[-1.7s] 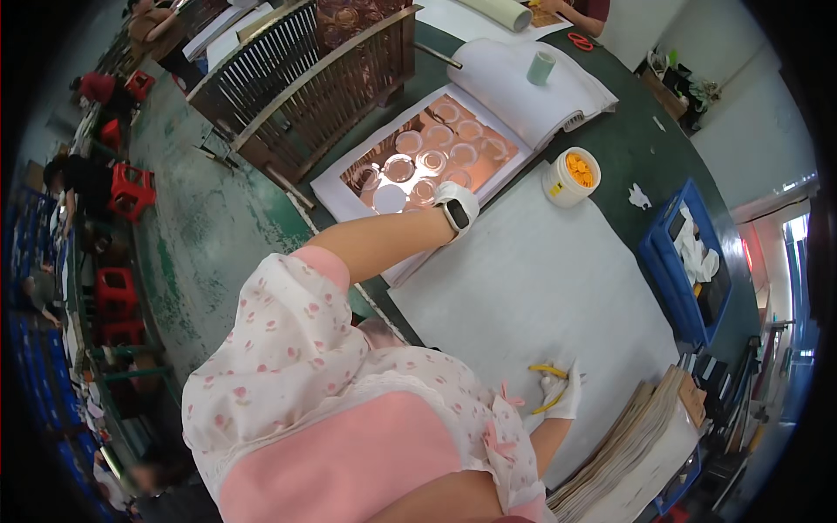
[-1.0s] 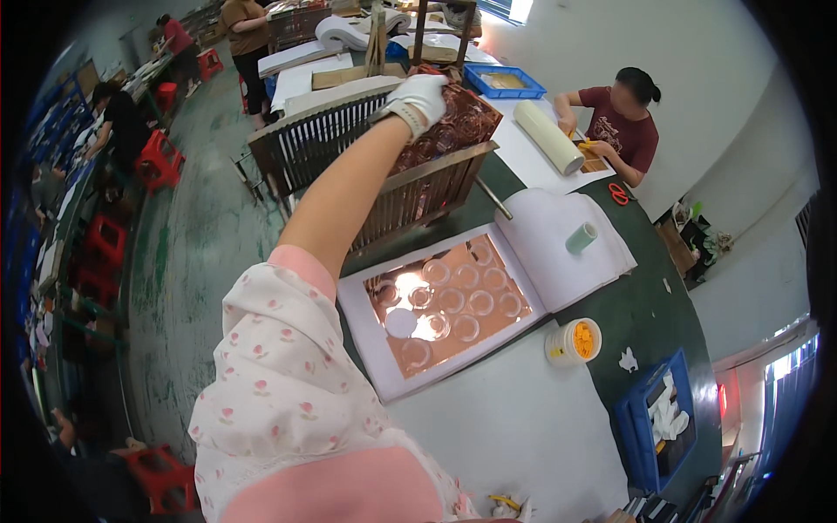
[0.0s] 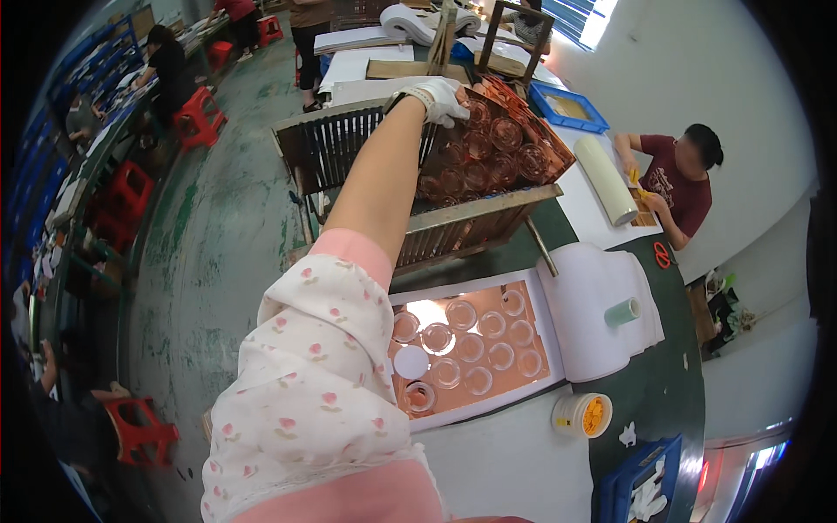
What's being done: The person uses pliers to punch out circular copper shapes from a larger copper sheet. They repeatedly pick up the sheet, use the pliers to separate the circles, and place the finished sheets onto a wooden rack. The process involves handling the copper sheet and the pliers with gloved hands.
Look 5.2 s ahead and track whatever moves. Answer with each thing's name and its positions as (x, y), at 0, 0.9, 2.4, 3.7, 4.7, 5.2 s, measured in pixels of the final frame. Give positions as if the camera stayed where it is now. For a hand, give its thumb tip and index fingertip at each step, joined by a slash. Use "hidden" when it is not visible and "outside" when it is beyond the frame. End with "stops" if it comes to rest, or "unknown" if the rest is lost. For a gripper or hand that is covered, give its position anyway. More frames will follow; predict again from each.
copper sheet with embossed circles: (484, 154) (462, 75) outside (505, 515) stops
left hand: (467, 117)/(465, 105) (402, 3)/(403, 0) (458, 482)/(480, 477) outside outside outside
right hand: outside/(489, 519) outside outside outside outside outside

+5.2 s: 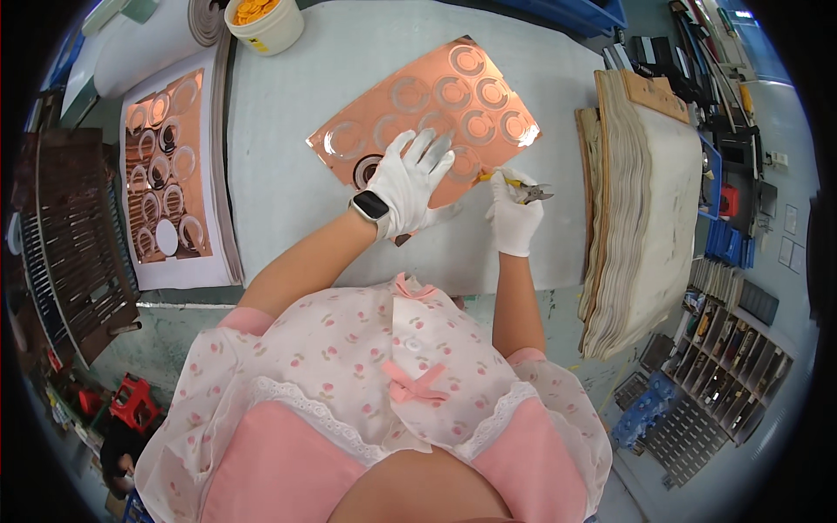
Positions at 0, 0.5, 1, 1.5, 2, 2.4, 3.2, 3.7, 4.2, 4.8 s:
yellow-handled pliers: (522, 191) (571, 161) (578, 191) (561, 186) (538, 202) (508, 236) (501, 258) (399, 264) (366, 283) (352, 276)
copper sheet with embossed circles: (429, 120) (429, 123) (428, 131) (444, 136) (376, 161) (368, 162) (364, 167) (367, 166) (389, 181) (386, 182)
left hand: (457, 205)/(447, 148) (447, 192)/(436, 141) (304, 127)/(314, 130) (368, 149)/(341, 167) (247, 211)/(265, 182) (268, 225)/(263, 211) (259, 224)/(255, 208) (259, 178)/(268, 179) (341, 224)/(320, 243) (341, 219)/(325, 249)
right hand: (497, 178)/(502, 173) (553, 143)/(562, 147) (561, 182)/(571, 174) (549, 165)/(546, 170) (557, 181)/(542, 193) (518, 214)/(503, 227) (482, 245)/(476, 260) (370, 282)/(382, 287) (350, 299)/(379, 293) (336, 298)/(345, 265)

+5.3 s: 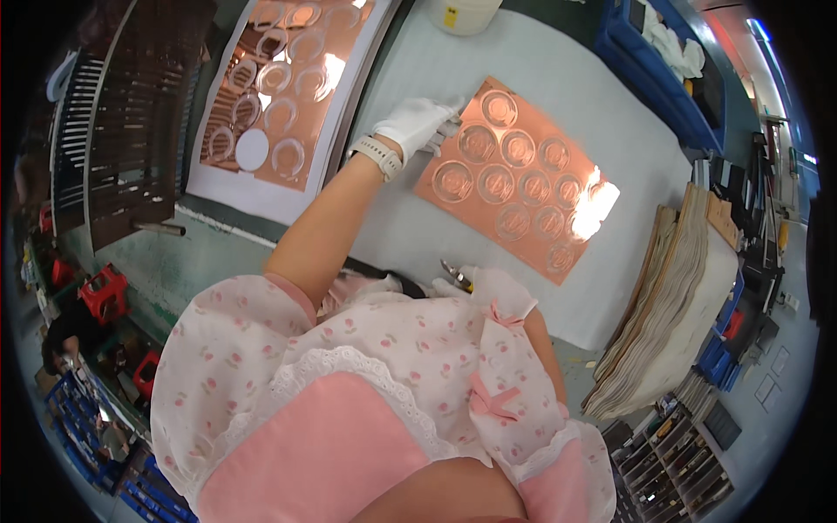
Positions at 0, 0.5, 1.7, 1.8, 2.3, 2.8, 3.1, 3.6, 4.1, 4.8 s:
yellow-handled pliers: (459, 277) (552, 246) (557, 318) (553, 311) (557, 285) (570, 274) (571, 268) stops
copper sheet with embossed circles: (518, 179) (526, 164) (494, 172) (489, 175) (488, 179) (481, 178) stops
left hand: (465, 99)/(452, 128) (538, 94)/(524, 105) (537, 244)/(559, 212) (525, 250)/(550, 222) (517, 251)/(546, 239) (519, 255)/(546, 241) stops
right hand: (441, 285)/(466, 288) (530, 242)/(538, 249) (546, 311)/(535, 314) (542, 307)/(529, 312) (541, 288)/(538, 296) (552, 289)/(567, 292) (557, 288)/(573, 284) (561, 291)/(574, 283) (558, 293)/(568, 276) (564, 283)/(574, 284)

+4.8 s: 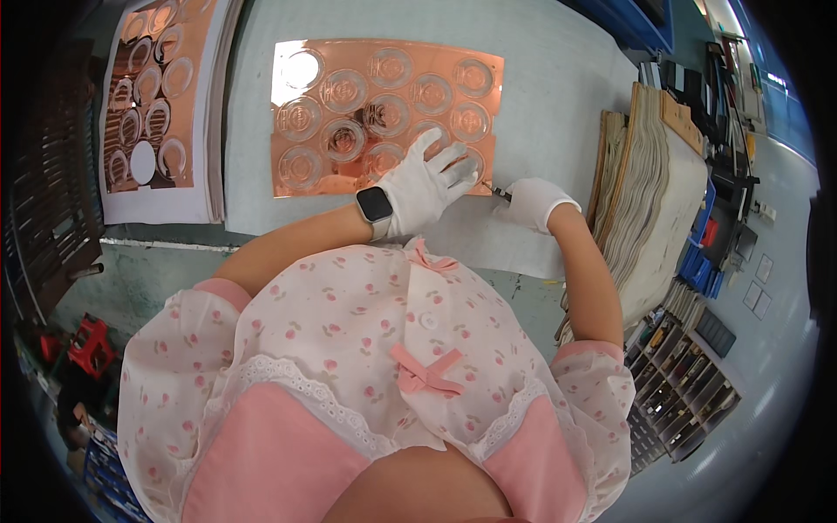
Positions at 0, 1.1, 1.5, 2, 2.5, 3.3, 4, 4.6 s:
yellow-handled pliers: (504, 196) (526, 203) (504, 220) (491, 230) (503, 238) (509, 245) (530, 232) (514, 238)
right hand: (504, 214)/(518, 213) (512, 186)/(508, 183) (488, 212)/(494, 195) (484, 221)/(485, 203) (487, 220)/(488, 208) (492, 232)/(498, 217) (506, 213)/(513, 201) (497, 216)/(503, 207)

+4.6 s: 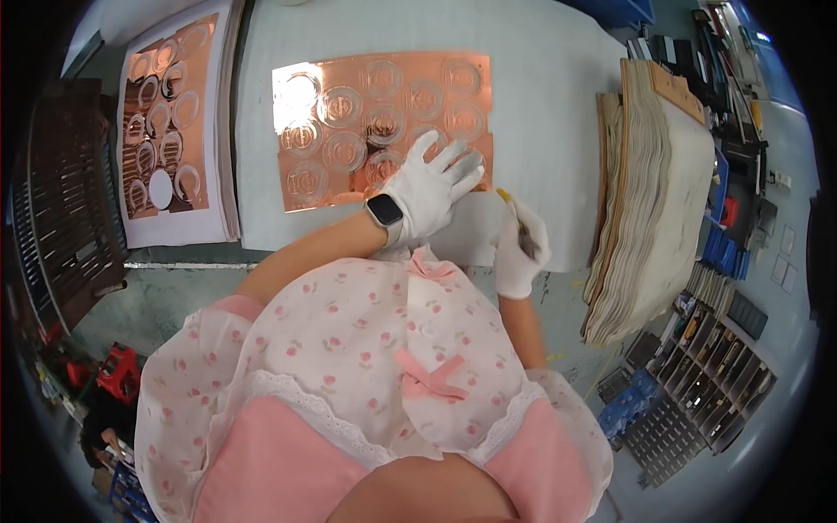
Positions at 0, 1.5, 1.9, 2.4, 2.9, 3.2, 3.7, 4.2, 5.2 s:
yellow-handled pliers: (523, 231) (523, 242) (463, 255) (722, 208) (682, 264) (672, 267) (654, 242) (670, 170) (720, 203)
copper sheet with embossed circles: (382, 127) (386, 115) (450, 109) (520, 297) (418, 455) (434, 495) (429, 438) (405, 252) (388, 233)
left hand: (452, 199)/(477, 169) (474, 187)/(461, 154) (551, 118)/(526, 83) (794, 214)/(611, 67) outside/(431, 321) outside/(479, 362) (575, 479)/(498, 342) (526, 174)/(467, 145) (425, 186)/(421, 126)
right hand: (504, 211)/(509, 201) (503, 225)/(488, 239) (438, 253)/(439, 263) (690, 177)/(716, 209) (702, 252)/(725, 299) (693, 261)/(719, 300) (705, 251)/(711, 255) (610, 151)/(593, 167) (724, 163)/(696, 167)

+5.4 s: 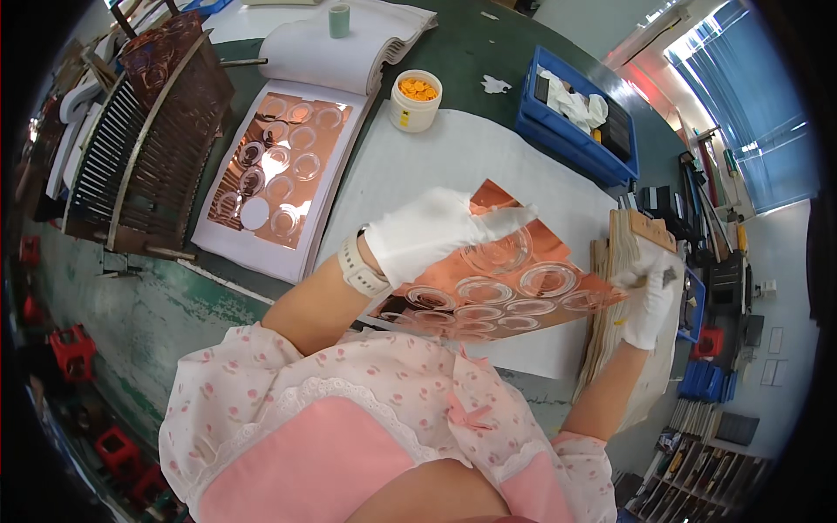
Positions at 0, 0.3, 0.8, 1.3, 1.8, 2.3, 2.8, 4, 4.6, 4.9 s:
yellow-handled pliers: (660, 278) (632, 293) (583, 316) (575, 305) (574, 284) (568, 289) (488, 244) (347, 181) (344, 18) (390, 26)
copper sheet with embossed circles: (494, 281) (510, 226) (495, 201) (491, 189) (467, 177) (459, 168) (367, 178) (283, 161) (281, 154) (281, 154)
small pale green roll: (339, 21) (339, 21) (339, 21) (339, 21) (339, 21) (339, 21) (339, 21) (339, 21) (338, 26) (365, 37)
left hand: (529, 219)/(514, 233) (464, 126)/(479, 106) (402, 43)/(440, 55) (409, 41)/(444, 45) (367, 104)/(381, 82) (336, 99)/(352, 77) (337, 116)/(357, 113) (243, 146)/(244, 141) (299, 37)/(282, 40) (304, 40)/(286, 49)
right hand: (659, 255)/(639, 266) (575, 270)/(564, 255) (603, 257)/(592, 243) (600, 245)/(590, 228) (598, 255)/(555, 245) (591, 264)/(550, 253) (490, 220)/(473, 219) (327, 178)/(331, 189) (337, 20)/(349, 14) (374, 31)/(381, 30)

